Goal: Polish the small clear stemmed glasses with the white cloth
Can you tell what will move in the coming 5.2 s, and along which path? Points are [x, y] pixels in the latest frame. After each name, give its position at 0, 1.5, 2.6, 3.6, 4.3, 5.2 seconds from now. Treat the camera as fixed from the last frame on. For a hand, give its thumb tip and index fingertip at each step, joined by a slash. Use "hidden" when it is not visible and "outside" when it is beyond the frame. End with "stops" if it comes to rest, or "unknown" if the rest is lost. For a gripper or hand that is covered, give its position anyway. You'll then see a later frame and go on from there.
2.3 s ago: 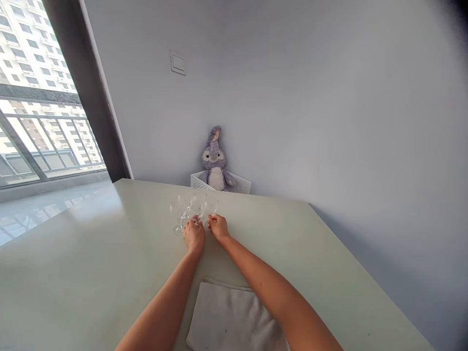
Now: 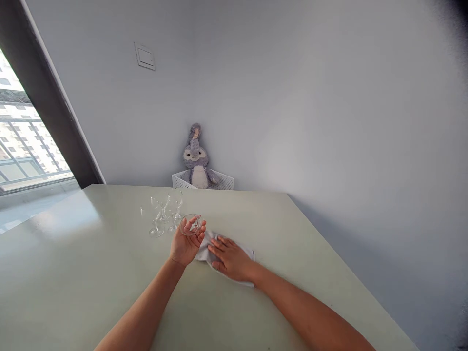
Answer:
white cloth: [222, 256] [249, 229] [222, 264] [223, 265] [244, 256] [222, 268]
small clear stemmed glass: [191, 225] [205, 228] [203, 228] [217, 231] stops
left hand: [189, 220]/[198, 218] [198, 224]/[205, 221] [205, 228]/[204, 220] [222, 231]/[227, 220] [220, 238]/[224, 223] [218, 233]/[224, 224]
right hand: [214, 265]/[208, 247] [240, 232]/[240, 223] [219, 238]/[212, 232] [228, 239]/[224, 241] [229, 238]/[220, 244] [222, 249]/[219, 246]

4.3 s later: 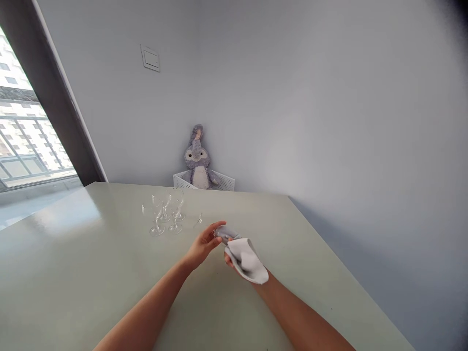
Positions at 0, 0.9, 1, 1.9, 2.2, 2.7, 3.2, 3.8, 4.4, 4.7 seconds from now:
white cloth: [244, 257] [222, 268] [225, 266] [229, 261] [235, 246] [227, 237] [233, 250] [233, 259] [236, 256] [241, 245]
small clear stemmed glass: [215, 230] [217, 232] [216, 231] [214, 232] [204, 226] [212, 234] [218, 235] [230, 236] [236, 230] [248, 222]
left hand: [221, 237]/[225, 223] [218, 233]/[224, 224] [220, 238]/[223, 221] [216, 230]/[221, 226] [208, 223]/[208, 219] [222, 234]/[225, 226] [222, 235]/[223, 220] [220, 232]/[234, 229] [228, 238]/[235, 233] [227, 238]/[229, 234]
right hand: [229, 238]/[220, 244] [222, 249]/[219, 246] [227, 239]/[221, 239] [228, 250]/[220, 245] [244, 235]/[236, 219] [222, 250]/[221, 227] [226, 246]/[233, 221] [235, 243]/[236, 224] [232, 240]/[241, 223] [244, 228]/[246, 222]

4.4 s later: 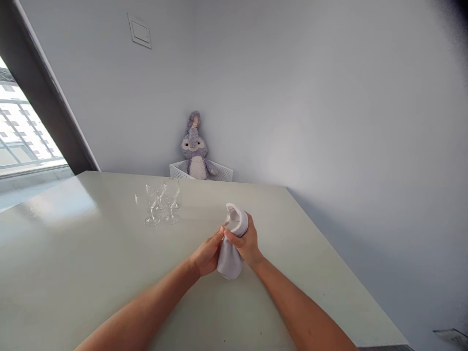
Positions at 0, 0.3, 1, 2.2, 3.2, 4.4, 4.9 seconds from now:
white cloth: [232, 246] [237, 234] [228, 244] [227, 232] [214, 269] stops
small clear stemmed glass: [233, 220] [245, 212] [244, 215] [208, 220] [210, 220] [273, 198] [273, 198]
left hand: [224, 228]/[231, 223] [223, 228]/[225, 224] [218, 227]/[219, 222] [213, 221]/[205, 217] [217, 230]/[203, 212] [177, 216]/[173, 215] [177, 212]/[164, 207]
right hand: [228, 230]/[238, 213] [240, 218]/[242, 212] [232, 224]/[224, 227] [234, 229]/[228, 215] [222, 232]/[223, 219] [272, 212]/[273, 212] [211, 252]/[210, 238]

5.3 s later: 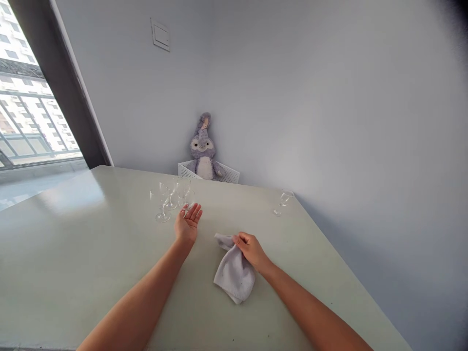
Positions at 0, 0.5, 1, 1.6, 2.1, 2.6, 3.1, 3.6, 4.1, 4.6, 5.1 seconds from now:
white cloth: [234, 270] [251, 236] [263, 236] [249, 242] [246, 233] [241, 242] [239, 242] [245, 234] [242, 241] [239, 245] [248, 238]
small clear stemmed glass: [186, 207] [219, 211] [225, 212] [225, 211] [224, 220] [225, 222] [231, 225] [231, 229] [229, 232] [232, 232] [230, 237]
left hand: [186, 210]/[187, 207] [209, 213]/[215, 213] [214, 215]/[220, 212] [215, 214]/[222, 211] [226, 224]/[224, 212] [233, 230]/[230, 216] [236, 234]/[237, 220] [235, 230]/[240, 223] [231, 225]/[236, 224] [229, 234]/[234, 228] [231, 239]/[229, 247]
right hand: [234, 237]/[241, 248] [257, 225]/[255, 225] [268, 219]/[266, 221] [257, 226]/[253, 220] [260, 228]/[248, 224] [243, 240]/[241, 228] [249, 233]/[241, 235] [243, 240]/[237, 243] [236, 252]/[233, 250] [246, 237]/[240, 242] [253, 242]/[243, 239]

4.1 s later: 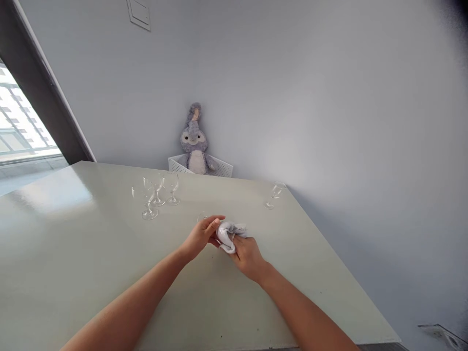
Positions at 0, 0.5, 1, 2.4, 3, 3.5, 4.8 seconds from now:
white cloth: [229, 236] [225, 240] [236, 232] [234, 225] [233, 236] [229, 236] [229, 253]
small clear stemmed glass: [217, 227] [220, 227] [218, 233] [229, 219] [238, 215] [219, 224] [210, 213]
left hand: [219, 220]/[225, 219] [217, 230]/[223, 223] [219, 235]/[217, 243] [220, 227]/[222, 215] [227, 234]/[231, 218] [224, 225]/[218, 214] [208, 212]/[212, 208]
right hand: [224, 248]/[222, 246] [234, 232]/[229, 237] [242, 237]/[232, 234] [246, 219]/[239, 217] [234, 229]/[228, 228] [229, 238]/[225, 235] [239, 227]/[229, 228]

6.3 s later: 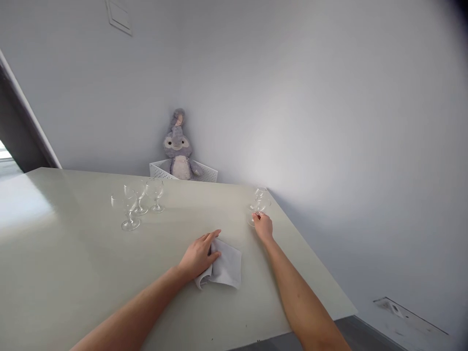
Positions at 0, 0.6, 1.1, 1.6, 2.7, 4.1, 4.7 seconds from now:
white cloth: [222, 265] [221, 265] [217, 266] [220, 271] [212, 250] [212, 257] [219, 256]
small clear stemmed glass: [157, 196] [157, 196] [157, 196] [157, 196] [199, 217] [211, 225] [215, 230]
left hand: [217, 252]/[221, 232] [216, 253]/[220, 232] [181, 218]/[181, 216] [155, 196]/[155, 197] [208, 222]/[203, 209] [215, 229]/[217, 216] [210, 232]/[213, 226]
right hand: [254, 214]/[253, 216] [260, 214]/[259, 215] [217, 234]/[217, 230] [215, 248]/[222, 250] [229, 224]/[216, 218] [219, 239]/[213, 228] [223, 240]/[218, 232]

